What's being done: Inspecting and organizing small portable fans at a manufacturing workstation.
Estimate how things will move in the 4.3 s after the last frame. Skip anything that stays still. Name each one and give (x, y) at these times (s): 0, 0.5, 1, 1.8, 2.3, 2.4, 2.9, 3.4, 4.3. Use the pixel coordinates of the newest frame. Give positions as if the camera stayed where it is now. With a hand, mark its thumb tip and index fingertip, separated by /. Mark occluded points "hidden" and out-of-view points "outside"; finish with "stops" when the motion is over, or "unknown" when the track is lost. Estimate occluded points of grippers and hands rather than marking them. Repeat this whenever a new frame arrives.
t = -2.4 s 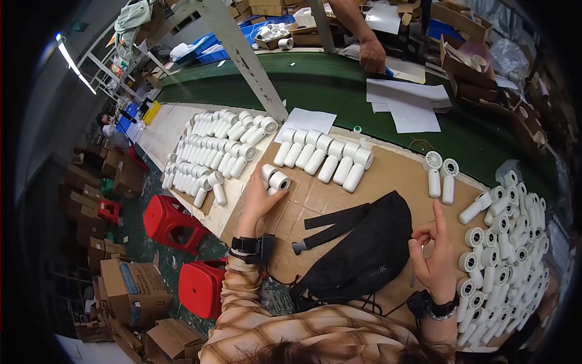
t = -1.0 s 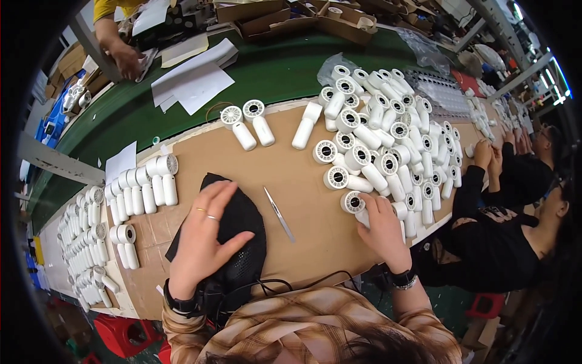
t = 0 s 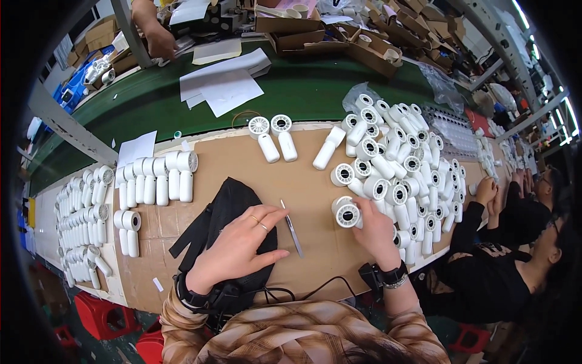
white handheld fan: (342, 205) (284, 200) (237, 167) (238, 172) (242, 173) (242, 172) (243, 171) (238, 175) (245, 174)
white handheld fan: (352, 217) (312, 208) (295, 168) (301, 167) (297, 167) (293, 168) (296, 168) (291, 166) (296, 161)
left hand: (284, 254)/(287, 212) (303, 230)/(297, 193) (242, 186)/(249, 147) (241, 216)/(246, 145) (244, 216)/(250, 147) (245, 216)/(252, 145) (244, 216)/(250, 147) (235, 213)/(254, 149) (245, 178)/(262, 162)
right hand: (356, 225)/(358, 201) (297, 220)/(306, 184) (289, 207)/(324, 123) (311, 219)/(328, 121) (301, 204)/(323, 122) (297, 196)/(318, 122) (322, 156)/(310, 120) (299, 173)/(313, 119) (305, 167)/(319, 116)

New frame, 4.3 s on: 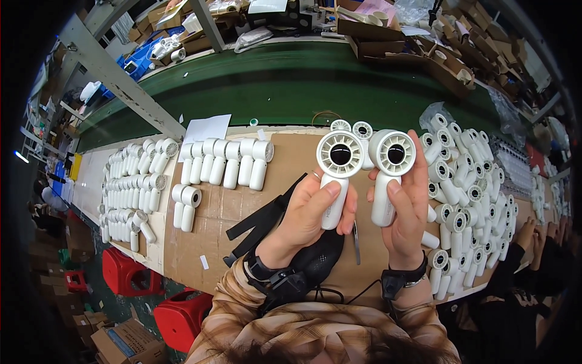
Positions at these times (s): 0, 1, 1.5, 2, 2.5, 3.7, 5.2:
white handheld fan: (336, 178) (322, 167) (317, 164) (327, 170) (332, 175) (287, 197) (286, 198)
white handheld fan: (389, 176) (380, 170) (380, 167) (380, 172) (385, 175) (401, 201) (408, 217)
left hand: (335, 182)/(351, 168) (319, 166)/(332, 182) (309, 161)/(327, 173) (323, 162)/(342, 170) (323, 169)/(343, 179) (293, 176)/(341, 153) (287, 167)/(344, 151)
right hand: (394, 182)/(409, 134) (381, 177)/(397, 133) (383, 170)/(394, 131) (384, 175)/(391, 133) (389, 178)/(402, 135) (414, 201)/(362, 156) (425, 229)/(370, 190)

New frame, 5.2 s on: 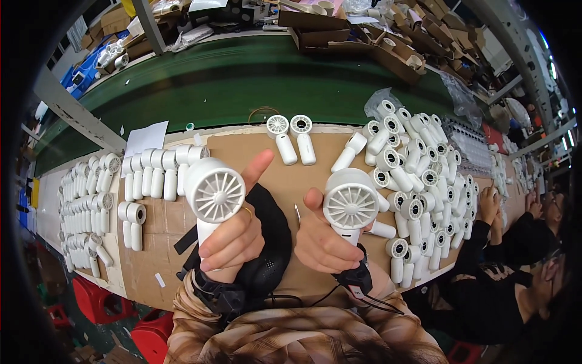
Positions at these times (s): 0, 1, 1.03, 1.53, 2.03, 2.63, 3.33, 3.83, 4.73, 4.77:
white handheld fan: (213, 211) (232, 198) (236, 195) (258, 180) (254, 176) (252, 180) (255, 190) (254, 192) (259, 189) (259, 189)
white handheld fan: (350, 218) (328, 193) (325, 189) (327, 169) (327, 164) (319, 170) (317, 188) (316, 188) (314, 182) (314, 181)
left hand: (210, 178)/(271, 152) (233, 175)/(279, 149) (231, 170)/(278, 147) (234, 160)/(272, 156) (256, 179)/(257, 145) (256, 188)/(249, 139) (235, 195)/(263, 156) (213, 190)/(259, 152) (232, 189)/(249, 140) (233, 189)/(249, 140)
right hand: (374, 227)/(298, 196) (351, 200)/(283, 155) (345, 194)/(286, 152) (337, 166)/(316, 136) (335, 161)/(335, 118) (327, 171)/(333, 120) (342, 209)/(337, 124) (347, 208)/(331, 124) (347, 198)/(326, 128) (346, 198)/(326, 128)

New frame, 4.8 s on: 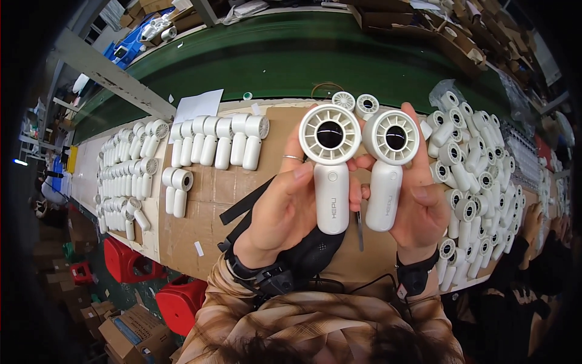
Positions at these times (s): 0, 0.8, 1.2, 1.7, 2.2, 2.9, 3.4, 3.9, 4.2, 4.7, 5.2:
white handheld fan: (331, 166) (331, 162) (331, 161) (330, 163) (331, 163) (322, 162) (328, 159) (315, 163) (304, 167) (271, 177) (260, 185)
white handheld fan: (388, 166) (384, 164) (386, 164) (385, 165) (386, 166) (378, 165) (381, 163) (376, 162) (386, 160) (382, 168) (371, 175)
left hand: (304, 163)/(322, 112) (307, 161)/(322, 113) (308, 162)/(323, 113) (311, 166)/(324, 113) (309, 168)/(319, 110) (304, 167)/(323, 117) (313, 168)/(328, 124) (330, 175)/(333, 126) (310, 162)/(329, 116) (220, 143)/(341, 128) (219, 151)/(316, 158)
right hand: (424, 189)/(402, 111) (413, 190)/(398, 111) (409, 197)/(398, 112) (408, 195)/(401, 110) (408, 192)/(401, 110) (409, 186)/(396, 107) (407, 187)/(396, 107) (373, 193)/(408, 108) (369, 191)/(402, 109) (373, 182)/(412, 127) (369, 185)/(415, 128)

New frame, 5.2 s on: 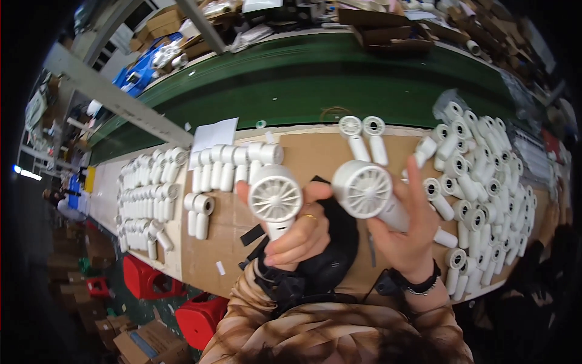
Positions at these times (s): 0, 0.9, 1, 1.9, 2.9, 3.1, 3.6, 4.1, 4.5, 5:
white handheld fan: (277, 214) (277, 223) (270, 224) (304, 214) (265, 234) (250, 246) (246, 253) (277, 248) (229, 222) (245, 216)
white handheld fan: (376, 198) (403, 200) (404, 195) (343, 192) (315, 224) (308, 233) (289, 248) (267, 229) (221, 219) (243, 219)
left hand: (240, 184)/(323, 191) (240, 182)/(355, 183) (236, 180)/(351, 182) (297, 184)/(314, 152) (291, 231)/(316, 162) (270, 243)/(311, 159) (246, 258)/(290, 164) (283, 241)/(301, 183) (242, 220)/(236, 195) (256, 221)/(242, 199)
right hand: (376, 207)/(413, 153) (388, 209)/(417, 165) (388, 210)/(408, 165) (350, 200)/(340, 168) (328, 238)/(337, 165) (322, 247)/(340, 168) (304, 265)/(330, 182) (311, 248)/(326, 178) (332, 232)/(341, 172) (346, 222)/(354, 169)

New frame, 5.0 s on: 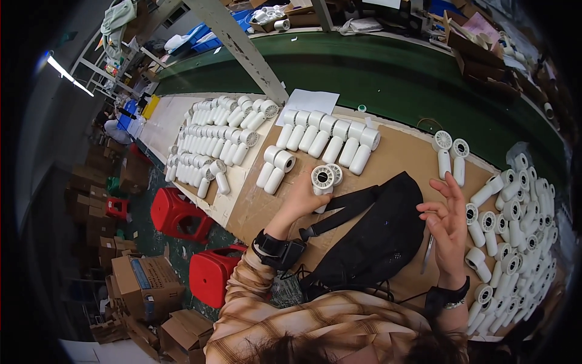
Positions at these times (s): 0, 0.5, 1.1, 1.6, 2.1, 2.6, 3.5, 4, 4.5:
white handheld fan: (330, 184) (310, 173) (306, 179) (295, 173) (289, 175) stops
white handheld fan: (322, 187) (315, 186) (315, 192) (308, 180) (302, 179) stops
white handheld fan: (475, 225) (475, 225) (475, 225) (475, 225) (475, 225) (475, 221) (498, 180) (493, 177) (493, 198)
left hand: (329, 194)/(323, 169) (307, 192)/(304, 162) (314, 204)/(294, 167) (304, 194)/(285, 169) (320, 185)/(307, 150) (406, 222)/(426, 178) (438, 247)/(453, 215) (442, 243)/(454, 213) (458, 226)/(458, 195)

